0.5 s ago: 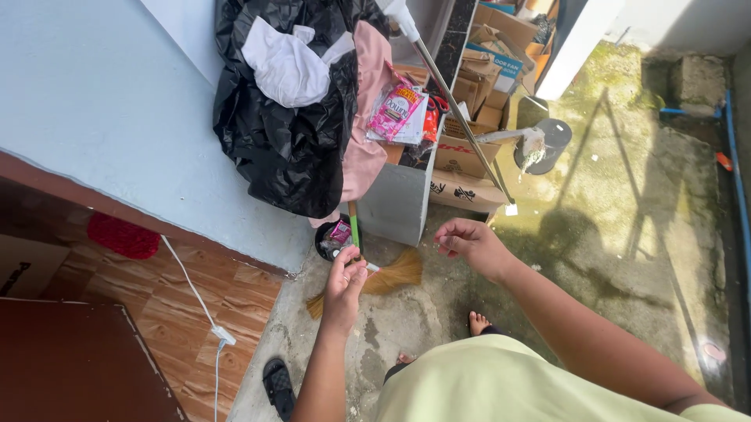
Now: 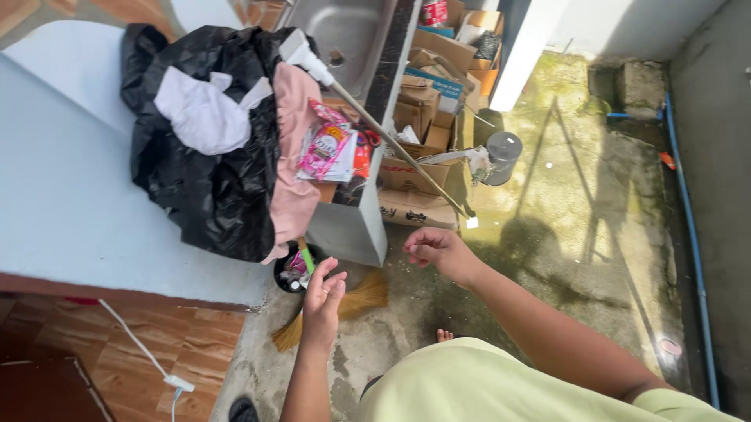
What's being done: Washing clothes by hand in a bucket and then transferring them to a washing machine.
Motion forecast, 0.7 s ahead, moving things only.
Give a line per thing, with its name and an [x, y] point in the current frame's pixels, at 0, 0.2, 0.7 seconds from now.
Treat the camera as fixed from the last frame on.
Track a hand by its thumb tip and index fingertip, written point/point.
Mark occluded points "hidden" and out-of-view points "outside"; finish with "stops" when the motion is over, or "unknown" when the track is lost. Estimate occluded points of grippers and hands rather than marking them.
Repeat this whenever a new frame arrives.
left hand: [340, 281]/[333, 259] [342, 284]/[334, 259] [319, 299]/[310, 273]
right hand: [416, 249]/[409, 248] [414, 251]/[403, 245] [396, 260]/[383, 253]

